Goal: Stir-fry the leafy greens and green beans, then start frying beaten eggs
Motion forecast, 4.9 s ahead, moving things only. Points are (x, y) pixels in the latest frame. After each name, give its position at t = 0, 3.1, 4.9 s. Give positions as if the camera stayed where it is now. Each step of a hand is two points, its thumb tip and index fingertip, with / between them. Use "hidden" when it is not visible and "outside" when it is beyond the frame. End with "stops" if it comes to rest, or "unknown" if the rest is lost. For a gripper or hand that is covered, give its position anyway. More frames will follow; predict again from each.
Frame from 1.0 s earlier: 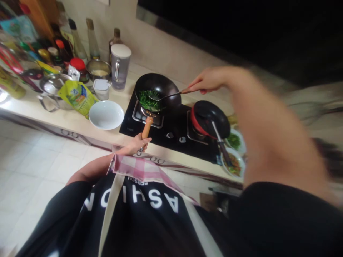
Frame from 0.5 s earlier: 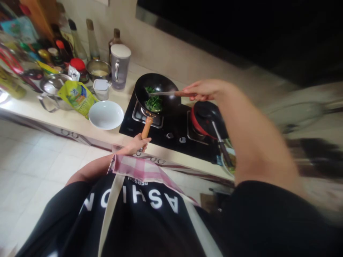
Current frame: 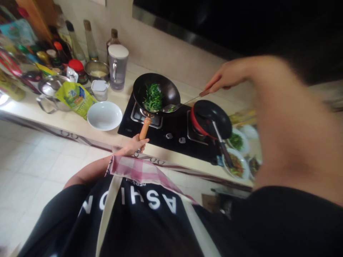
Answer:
metal spatula with wooden handle: (186, 102) hidden (173, 105)
white shallow serving dish: (105, 116) (136, 98) (116, 86)
stir-fried leafy greens: (153, 98) hidden (116, 89)
left hand: (149, 139)/(144, 139) (126, 107)/(124, 98) (108, 100)/(104, 92)

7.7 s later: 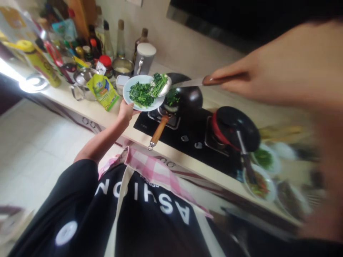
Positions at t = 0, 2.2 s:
white shallow serving dish: (144, 93) (128, 109)
stir-fried leafy greens: (145, 92) (128, 109)
left hand: (135, 104)/(130, 96) (172, 132)/(165, 133)

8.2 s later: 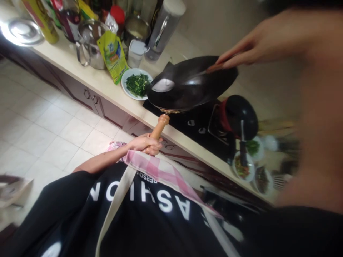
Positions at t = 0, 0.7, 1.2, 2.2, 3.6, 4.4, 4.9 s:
black wok with wooden handle: (192, 84) (196, 65) (203, 67) stops
metal spatula with wooden handle: (188, 76) (241, 84) (249, 93) (173, 86) hidden (151, 99) (157, 93)
left hand: (163, 147)/(156, 141) (177, 114)/(174, 109) (183, 115)/(180, 110) (141, 99)/(156, 107) (143, 92)/(160, 102) (131, 100)/(131, 96) (141, 96)/(147, 108)
right hand: (282, 18)/(241, 57) (264, 114)/(268, 105) (260, 128)/(268, 121) (171, 123)/(173, 113) unknown

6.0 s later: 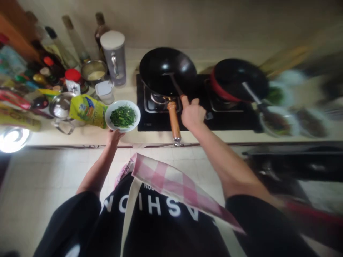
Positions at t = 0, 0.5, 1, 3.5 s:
metal spatula with wooden handle: (176, 85) (190, 79) (184, 82) (239, 102)
white shallow serving dish: (123, 116) (122, 118) (121, 119) (262, 195)
stir-fried leafy greens: (123, 116) (122, 118) (122, 119) (263, 195)
right hand: (184, 105)/(182, 97) (175, 103)/(182, 93) (177, 102)/(180, 98) (304, 247)/(295, 236)

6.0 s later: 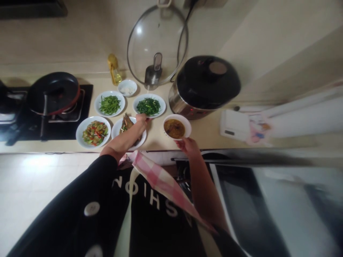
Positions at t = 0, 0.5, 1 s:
right hand: (180, 138)/(180, 138) (160, 153)/(160, 149) (141, 145)/(141, 144)

